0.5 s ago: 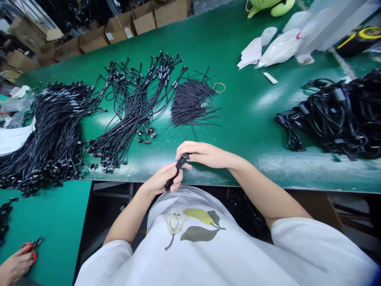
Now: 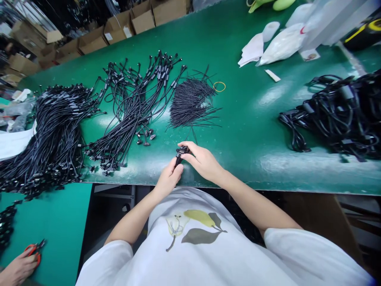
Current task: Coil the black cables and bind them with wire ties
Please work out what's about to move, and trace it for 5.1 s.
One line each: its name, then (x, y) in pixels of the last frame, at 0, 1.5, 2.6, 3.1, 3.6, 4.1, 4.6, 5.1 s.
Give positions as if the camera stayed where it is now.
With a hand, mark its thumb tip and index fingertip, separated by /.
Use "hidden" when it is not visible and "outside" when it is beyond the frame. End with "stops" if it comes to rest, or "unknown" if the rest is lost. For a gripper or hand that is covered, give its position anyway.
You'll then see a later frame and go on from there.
black cable: (179, 156) (181, 169) (192, 157) (237, 138) hidden hidden hidden hidden
black cable: hidden hidden hidden hidden hidden hidden (92, 112) outside
left hand: (182, 163)/(185, 162) (191, 171)/(187, 164) (187, 158)/(188, 172) (190, 165)/(192, 164) (166, 163)/(170, 162) (109, 127)/(108, 124) (83, 113)/(92, 113) outside/(14, 173)
right hand: (181, 154)/(177, 146) (188, 153)/(177, 152) (192, 142)/(188, 142) (233, 129)/(227, 133) unknown

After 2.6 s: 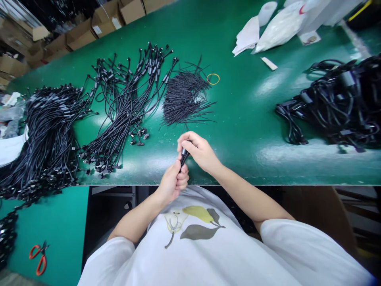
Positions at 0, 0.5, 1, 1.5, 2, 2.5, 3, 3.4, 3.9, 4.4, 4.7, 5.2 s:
black cable: (184, 157) (230, 135) hidden hidden hidden hidden hidden hidden hidden hidden hidden hidden
black cable: hidden hidden hidden hidden (72, 119) hidden (145, 167) (141, 150) (143, 158) (154, 149) (159, 159) (172, 173)
left hand: (179, 158)/(182, 172) (183, 165)/(187, 162) (159, 163)/(164, 162) (101, 129)/(100, 126) (62, 121)/(73, 119) outside (108, 150)/(116, 154) (107, 164)/(121, 169) (120, 159)/(132, 155) (142, 153)/(156, 163) (152, 161)/(163, 162) (169, 168)/(179, 175)
right hand: (182, 143)/(179, 141) (225, 126)/(220, 129) unknown

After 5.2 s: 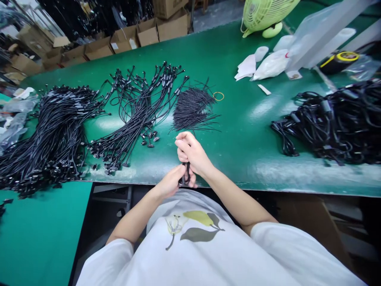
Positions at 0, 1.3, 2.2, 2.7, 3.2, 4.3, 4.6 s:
black cable: (186, 168) (188, 164) (176, 144) (182, 149) (184, 163) (176, 172) (181, 156)
left hand: (184, 163)/(191, 172) (189, 166)/(187, 173) (177, 146)/(182, 144) (178, 156)/(182, 148) (187, 167)/(187, 170) (177, 159)/(187, 158) (179, 176)/(191, 183)
right hand: (177, 141)/(181, 141) (193, 164)/(196, 166) (192, 134)/(190, 137) (182, 164)/(179, 160) (187, 171)/(188, 171) (179, 167)/(184, 175) (182, 159)/(187, 167)

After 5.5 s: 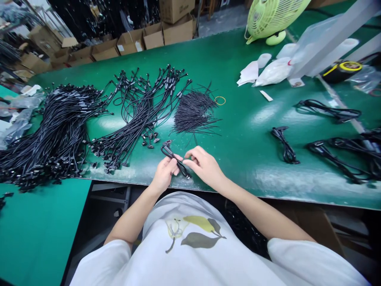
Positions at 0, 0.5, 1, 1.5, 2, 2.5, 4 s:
black cable: (176, 160) (179, 156) (200, 161) (289, 132) (342, 139) hidden hidden
black cable: hidden hidden hidden (132, 147) (118, 122) (160, 160) (150, 134)
left hand: (179, 160)/(182, 161) (177, 154)/(178, 147) (184, 147)/(183, 144) (137, 146)/(133, 141) (118, 139)/(117, 132) (142, 201)/(152, 172) (125, 142)/(132, 139)
right hand: (181, 162)/(183, 161) (187, 163)/(182, 152) (183, 160)/(180, 152) (274, 134)/(283, 131) (330, 143)/(339, 143) (151, 120)/(150, 118) (205, 133)/(199, 130)

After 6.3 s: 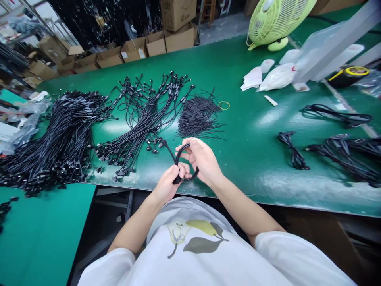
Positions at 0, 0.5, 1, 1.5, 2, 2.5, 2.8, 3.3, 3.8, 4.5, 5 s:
black cable: (185, 162) (189, 178) (194, 179) (196, 167) (192, 174) (188, 160) (183, 153) (188, 160) (189, 166) (178, 165) (180, 181)
black wire tie: hidden hidden hidden hidden hidden hidden (217, 132) (192, 167) (186, 166) (179, 163) (181, 179)
left hand: (178, 165)/(182, 177) (188, 181)/(191, 181) (197, 174)/(199, 184) (196, 168)/(192, 176) (195, 176)/(192, 181) (188, 166)/(188, 172) (186, 159)/(187, 164) (192, 165)/(193, 157) (189, 176)/(190, 175) (178, 154)/(184, 150) (172, 152)/(192, 157)
right hand: (192, 139)/(183, 143) (185, 146)/(185, 144) (187, 143)/(186, 153) (202, 166)/(191, 161) (197, 173)/(201, 176) (208, 143)/(207, 142) (224, 131)/(226, 134) (194, 169)/(192, 170) (186, 177)/(188, 176) (181, 165)/(184, 172) (185, 175)/(188, 181)

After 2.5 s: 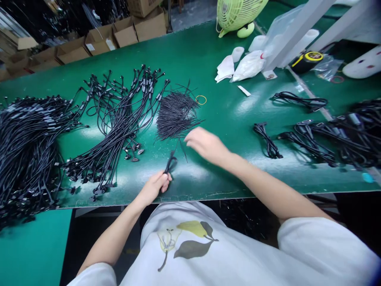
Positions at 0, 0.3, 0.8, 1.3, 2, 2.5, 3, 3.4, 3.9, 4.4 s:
black cable: (169, 167) (161, 162) (168, 167) (170, 174) (158, 176) (162, 193) (166, 172) (164, 181) (160, 170) (163, 166)
black wire tie: hidden (196, 130) (173, 175) (167, 174) (159, 173) (164, 190) (166, 174) (164, 180) hidden hidden
left hand: (170, 173)/(171, 179) (164, 169)/(168, 173) (172, 174)/(174, 163) (171, 186)/(173, 183) (155, 166)/(162, 158) (146, 166)/(171, 166) (168, 186)/(177, 177) (159, 179)/(162, 167) (162, 177)/(162, 167) (157, 168)/(159, 157)
right hand: (187, 145)/(186, 144) (202, 128)/(205, 130) (175, 177)/(174, 178) (168, 188)/(170, 185) (160, 175)/(166, 181) (167, 185)/(172, 189) (172, 178)/(173, 180) (171, 180)/(173, 182) (166, 175)/(170, 178) (172, 170)/(171, 164)

